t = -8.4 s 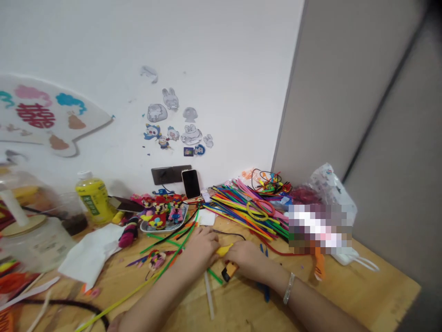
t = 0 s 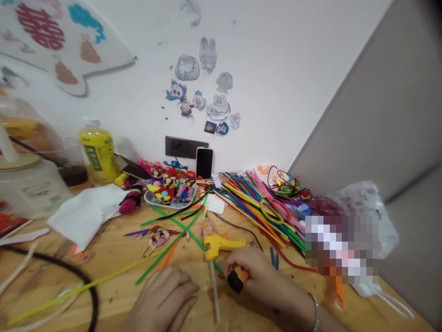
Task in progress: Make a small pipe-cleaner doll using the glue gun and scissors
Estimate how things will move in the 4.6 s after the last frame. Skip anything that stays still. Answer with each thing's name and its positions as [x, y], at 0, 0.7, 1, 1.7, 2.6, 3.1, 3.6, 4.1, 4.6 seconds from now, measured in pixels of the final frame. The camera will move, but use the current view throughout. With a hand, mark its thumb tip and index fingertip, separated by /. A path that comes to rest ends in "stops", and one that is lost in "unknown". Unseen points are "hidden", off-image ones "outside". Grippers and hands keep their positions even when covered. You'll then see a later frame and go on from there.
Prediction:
orange lighter with black top: [238, 278] [218, 274] [211, 277] [202, 287] [200, 289] [201, 284] [221, 280] [222, 273] [219, 276]
small red craft piece: hidden [197, 300] [187, 282] [187, 281] [188, 282] [189, 280] [192, 283] [189, 296] [186, 304]
left hand: [193, 295]/[200, 296] [188, 304]/[194, 309] [179, 290]/[179, 299] [179, 290]/[176, 307] [181, 290]/[178, 305] [181, 288]/[179, 304] [183, 290]/[180, 310] [184, 290]/[184, 309] [177, 292]/[178, 308]
right hand: [235, 280]/[224, 280] [200, 300]/[207, 297] [212, 271]/[207, 290] [203, 287]/[212, 305] [201, 291]/[208, 308] [202, 282]/[207, 303] [196, 286]/[201, 285] [206, 276]/[208, 282] [211, 281]/[215, 291]

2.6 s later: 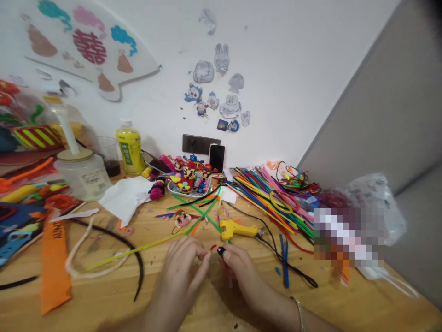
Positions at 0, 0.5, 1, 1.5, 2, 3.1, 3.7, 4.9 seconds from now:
orange lighter with black top: [222, 253] [223, 250] [239, 248] [239, 246] [236, 249] [226, 265] [226, 265] [233, 254]
small red craft piece: [213, 248] [213, 247] [215, 250] [213, 262] [210, 269] [210, 269] [210, 269] [218, 262]
left hand: [208, 253]/[206, 263] [208, 252]/[207, 263] [209, 254]/[208, 268] [208, 257]/[209, 271] [202, 258]/[203, 271] [172, 229]/[178, 236] [172, 228]/[178, 235] [213, 262]/[217, 267]
right hand: [224, 254]/[229, 267] [224, 247]/[228, 265] [219, 251]/[222, 252] [225, 247]/[227, 252] [229, 253]/[233, 260] [223, 272]/[227, 262] [224, 270]/[230, 262] [217, 262]/[226, 266]

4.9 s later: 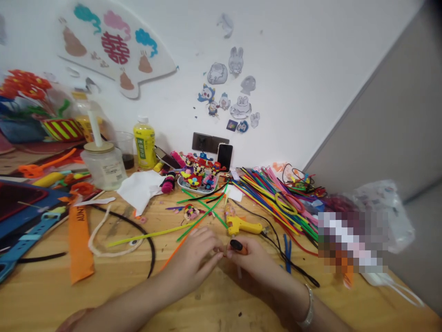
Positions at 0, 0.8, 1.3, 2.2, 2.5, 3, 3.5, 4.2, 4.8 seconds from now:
orange lighter with black top: [239, 247] [242, 245] [246, 248] [251, 251] [247, 249] [247, 251] [246, 245] stops
small red craft piece: [224, 254] [226, 260] [225, 256] [229, 265] [227, 264] [227, 264] [228, 260] [229, 263] [230, 264]
left hand: [221, 253]/[224, 257] [225, 253]/[222, 264] [225, 248]/[219, 259] [229, 258]/[228, 266] [228, 257]/[226, 266] [230, 255]/[226, 268] [226, 258]/[226, 261] [225, 260]/[228, 266] [228, 263]/[231, 266]
right hand: [224, 253]/[232, 258] [226, 254]/[230, 259] [226, 256]/[230, 257] [232, 262]/[233, 263] [231, 259]/[231, 261] [230, 259]/[231, 265] [231, 257]/[230, 259] [232, 260]/[233, 262] [233, 259]/[233, 263]

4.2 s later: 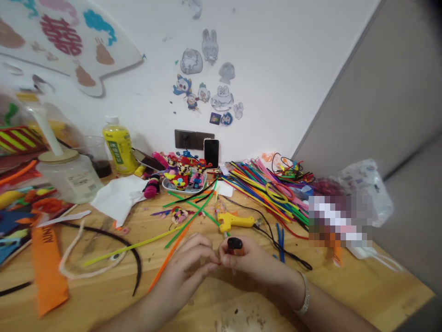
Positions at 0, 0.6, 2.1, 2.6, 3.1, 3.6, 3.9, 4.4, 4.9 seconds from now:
orange lighter with black top: [235, 245] [237, 246] [240, 258] [240, 253] [222, 273] stops
small red craft piece: [220, 264] [221, 265] hidden hidden [213, 252] [220, 267] hidden hidden hidden
left hand: [215, 263]/[218, 268] [218, 265]/[221, 268] [217, 272]/[223, 280] [216, 270]/[221, 282] [207, 251]/[211, 260] [216, 266]/[215, 276] [220, 257]/[217, 270] [220, 256]/[216, 273] [223, 254]/[212, 274]
right hand: [220, 262]/[224, 263] [221, 262]/[224, 264] [219, 270]/[226, 271] [223, 272]/[226, 270] [225, 291]/[218, 268] [219, 268]/[222, 270] [222, 260]/[223, 266] stops

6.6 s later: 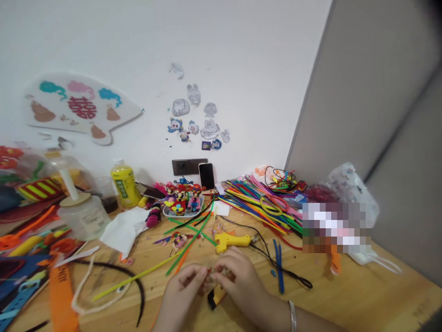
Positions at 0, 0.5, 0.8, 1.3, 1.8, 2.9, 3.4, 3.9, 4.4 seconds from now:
small red craft piece: [209, 272] [211, 273] [214, 269] [217, 262] hidden hidden hidden hidden hidden
small colorful pipe-cleaner doll: [180, 241] [180, 241] [180, 241] [179, 241] [209, 263] [211, 264] [209, 262] [211, 263] [212, 265]
left hand: [213, 267]/[211, 283] [212, 271]/[210, 286] [213, 274]/[211, 293] [181, 241]/[178, 233] [218, 270]/[211, 246] [213, 270]/[210, 248] [214, 268]/[207, 248] [210, 271]/[206, 248] [212, 270]/[208, 251]
right hand: [212, 276]/[215, 279] [214, 274]/[212, 279] [217, 276]/[214, 279] [222, 262]/[223, 267] [217, 268]/[217, 273] [221, 271]/[218, 272] [218, 269]/[220, 269] [219, 271]/[220, 273] [220, 279]/[217, 280]

